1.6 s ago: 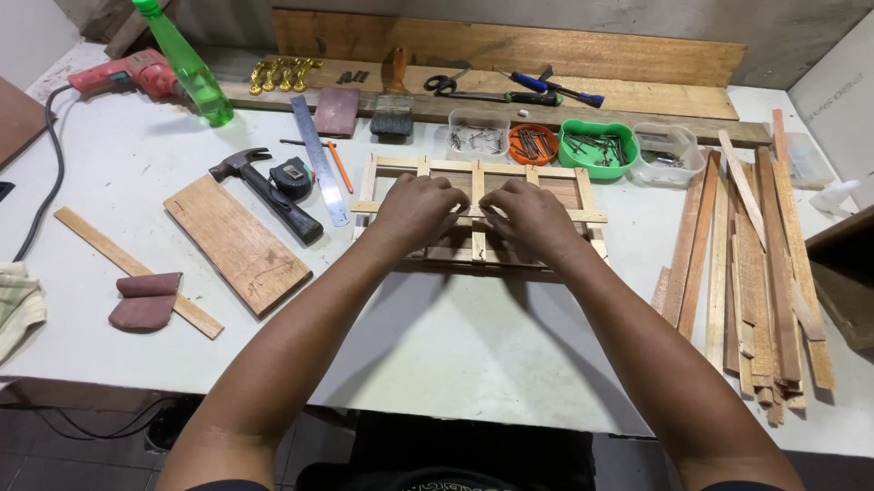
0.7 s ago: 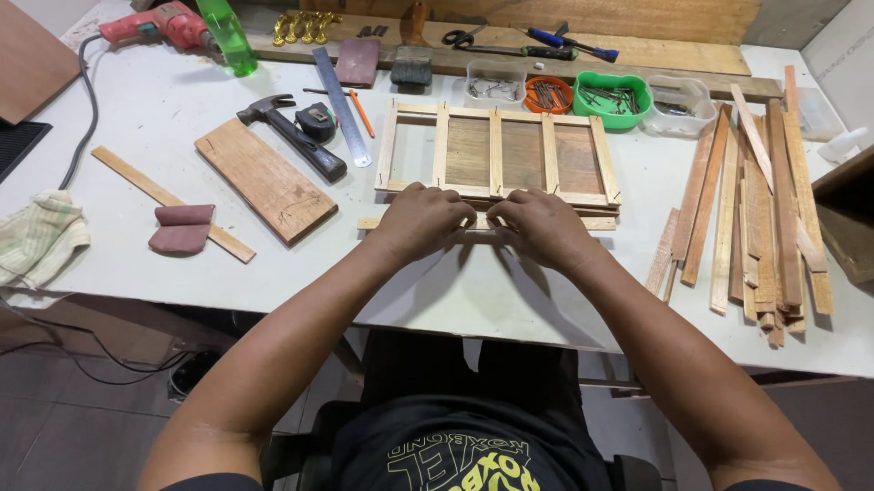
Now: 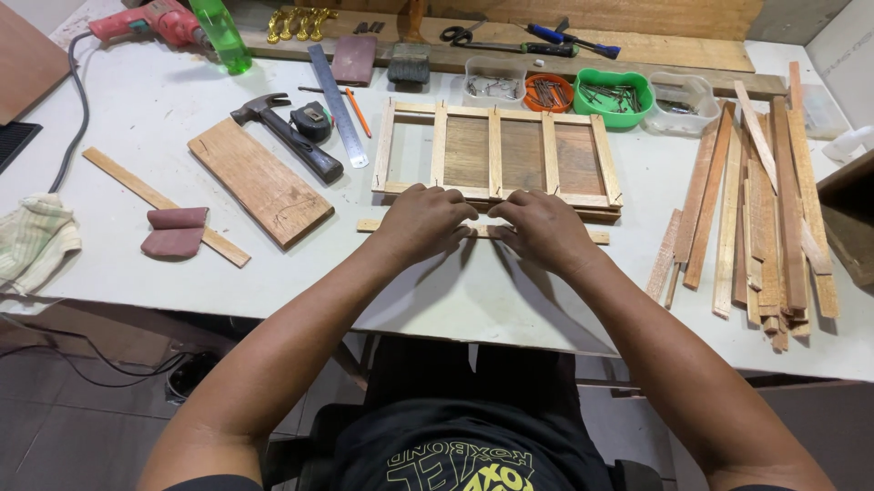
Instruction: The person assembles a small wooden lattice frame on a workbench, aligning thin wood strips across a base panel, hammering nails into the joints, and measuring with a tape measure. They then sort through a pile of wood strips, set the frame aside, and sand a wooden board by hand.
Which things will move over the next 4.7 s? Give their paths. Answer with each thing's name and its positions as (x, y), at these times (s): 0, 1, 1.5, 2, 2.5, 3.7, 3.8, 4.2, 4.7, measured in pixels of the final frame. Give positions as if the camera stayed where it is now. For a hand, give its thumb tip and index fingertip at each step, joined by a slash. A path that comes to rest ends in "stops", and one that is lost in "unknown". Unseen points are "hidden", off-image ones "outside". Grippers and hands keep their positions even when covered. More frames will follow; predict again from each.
wooden lattice frame: (494, 153) (491, 153) (490, 144) (491, 139) (492, 128) (499, 119) (500, 120) (496, 129) (492, 143)
left hand: (464, 233)/(471, 220) (457, 201)/(461, 194) (464, 196)/(474, 175) (463, 179)/(477, 169) (466, 156)/(479, 145) (484, 133)/(506, 110) (485, 135)/(510, 116) (485, 156)/(500, 144) (492, 207)/(483, 190)
right hand: (497, 234)/(495, 217) (514, 208)/(512, 195) (512, 192)/(511, 182) (515, 181)/(513, 170) (518, 157)/(516, 149) (527, 130)/(525, 121) (527, 134)/(522, 121) (518, 163)/(516, 146) (496, 212)/(502, 204)

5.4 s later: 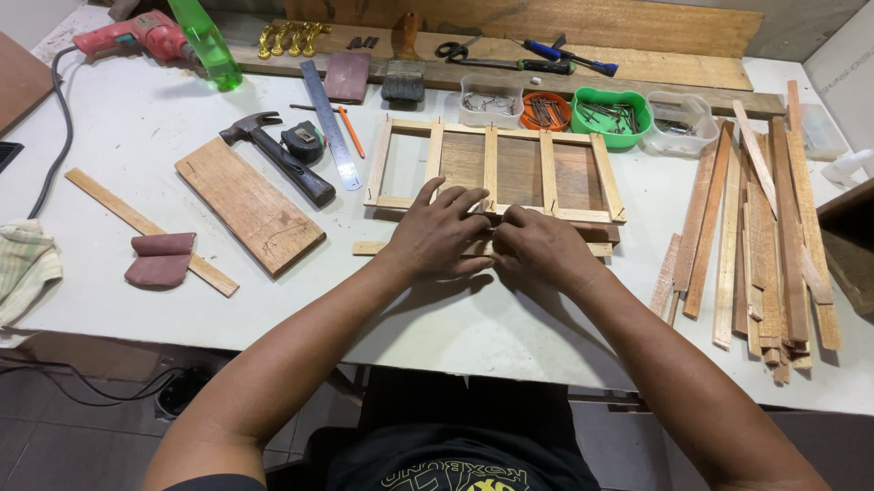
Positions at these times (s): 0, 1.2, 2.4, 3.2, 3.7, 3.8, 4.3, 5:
thin pale wood strip: (482, 248) (488, 214) (488, 212) (490, 195) (483, 183) (483, 178) (484, 168) (492, 175)
left hand: (493, 263)/(479, 222) (478, 218)/(477, 206) (475, 224)/(480, 201) (486, 218)/(481, 212) (485, 221)/(483, 212) (484, 220)/(484, 212) (486, 222)/(484, 210) (577, 199)/(571, 185)
right hand: (495, 258)/(503, 241) (506, 225)/(514, 198) (505, 224)/(516, 219) (507, 201)/(512, 196) (503, 185)/(504, 182) (504, 182)/(505, 180) (501, 177)/(504, 171) (608, 187)/(609, 180)

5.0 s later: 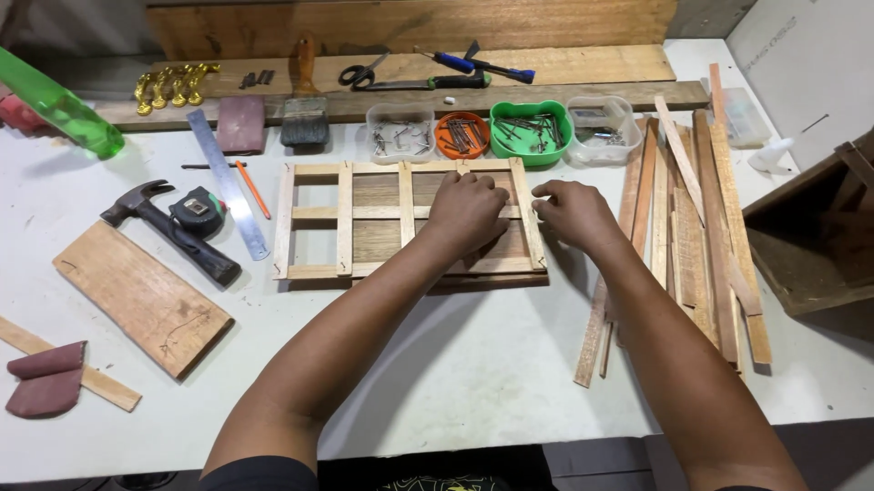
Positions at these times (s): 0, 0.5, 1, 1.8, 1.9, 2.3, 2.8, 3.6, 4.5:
left hand: (501, 225)/(494, 209) (505, 218)/(499, 212) (509, 217)/(506, 207) (507, 218)/(502, 212) (507, 219)/(500, 212) (405, 189)/(397, 165) (288, 228)/(263, 218) (285, 234)/(268, 213) (285, 207)/(277, 191)
right hand: (534, 204)/(537, 194) (535, 202)/(530, 199) (535, 220)/(533, 211) (528, 223)/(532, 215) (529, 222)/(531, 215) (454, 202)/(459, 188) (355, 221)/(355, 212) (359, 211)/(362, 204) (501, 191)/(510, 153)

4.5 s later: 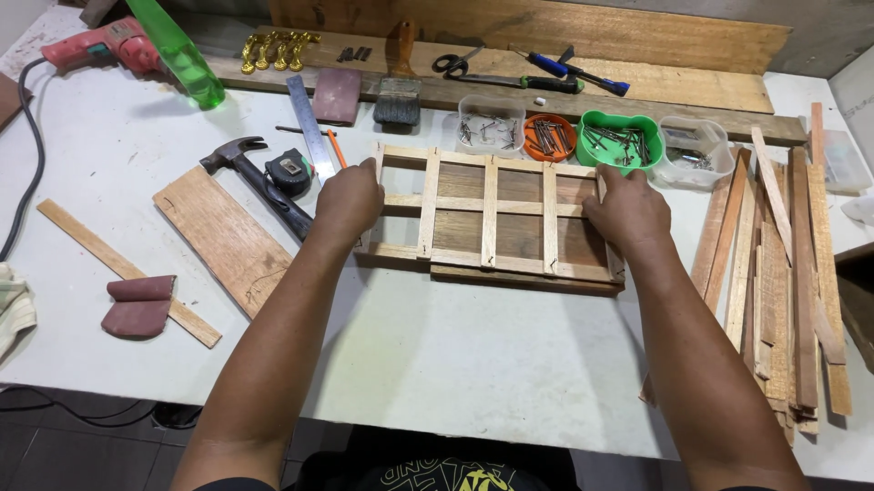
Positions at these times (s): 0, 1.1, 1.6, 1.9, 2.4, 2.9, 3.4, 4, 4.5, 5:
thin pale wood strip: (489, 206) (512, 215) (496, 219) (493, 222) (498, 220) (489, 222) (490, 215) (483, 226) (483, 226) (490, 222)
wooden lattice frame: (489, 210) (507, 219) (490, 225) stops
left hand: (375, 186)/(368, 169) (457, 203)/(451, 171) (530, 222)/(536, 219) (533, 220)/(535, 218) (559, 224)/(569, 199) (594, 235)/(598, 222) (598, 235)/(600, 223) (597, 231)/(597, 221) (596, 233)/(596, 221) (594, 219)/(595, 198)
right hand: (588, 201)/(603, 164) (639, 204)/(650, 186) (620, 219)/(627, 201) (617, 217)/(625, 204) (628, 228)/(623, 220) (615, 244)/(623, 227) (616, 242)/(622, 231) (615, 238)/(620, 231) (616, 239)/(621, 230) (623, 213)/(628, 202)

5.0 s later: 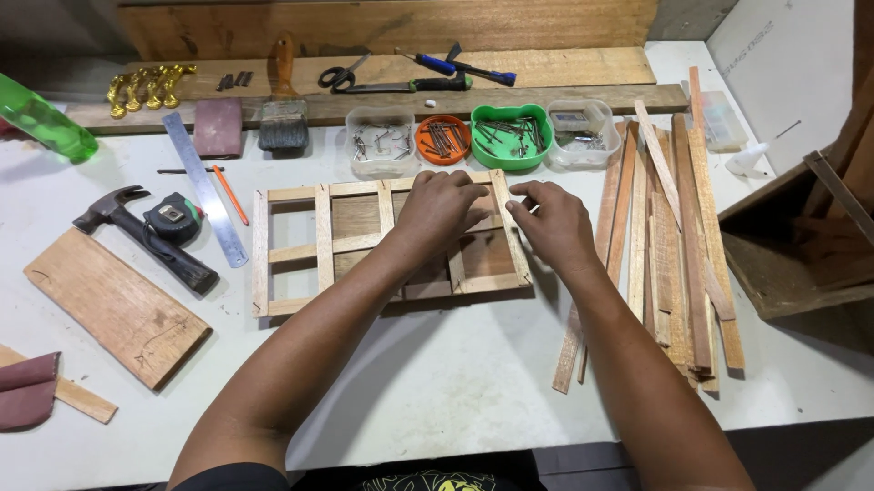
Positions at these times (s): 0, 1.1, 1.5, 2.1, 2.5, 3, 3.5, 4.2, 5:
small metal nail: hidden hidden hidden hidden hidden (441, 133) (476, 171) (520, 220) (514, 213)
left hand: (484, 215)/(482, 194) (355, 118)/(354, 119) (381, 136)/(377, 135) (369, 130)/(367, 130) (370, 125)/(368, 121) (437, 137)/(431, 133) (495, 222)/(493, 206) (495, 224)/(491, 213) (508, 230)/(496, 199)
right hand: (509, 205)/(515, 193) (402, 125)/(393, 120) (403, 134)/(400, 119) (409, 135)/(400, 123) (399, 127)/(400, 120) (445, 136)/(452, 133) (537, 201)/(535, 207) (528, 206)/(527, 212) (515, 208)/(521, 213)

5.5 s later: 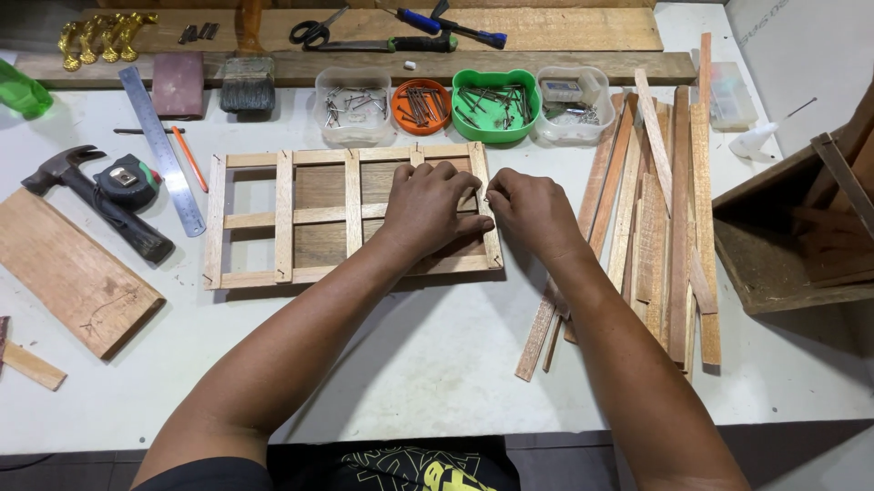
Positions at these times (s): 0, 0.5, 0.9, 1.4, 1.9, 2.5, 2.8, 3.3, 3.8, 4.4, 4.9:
claw hammer with black handle: (101, 206) (101, 206) (101, 206) (101, 206) (101, 206) (101, 206) (101, 206) (101, 206) (101, 206) (109, 189) (112, 161)
left hand: (491, 227)/(473, 188) (491, 229)/(472, 187) (486, 225)/(470, 188) (489, 230)/(469, 187) (460, 214)/(467, 185) (460, 215)/(459, 201) (424, 206)/(415, 192) (155, 230)/(141, 223) (3, 180)/outside outside outside
right hand: (488, 192)/(495, 191) (484, 190)/(495, 191) (487, 198)/(487, 193) (491, 197)/(497, 184) (487, 208)/(491, 201) (480, 206)/(485, 197) (433, 196)/(438, 183) (151, 222)/(156, 210) (14, 184)/(21, 168) (12, 159)/(8, 129) outside

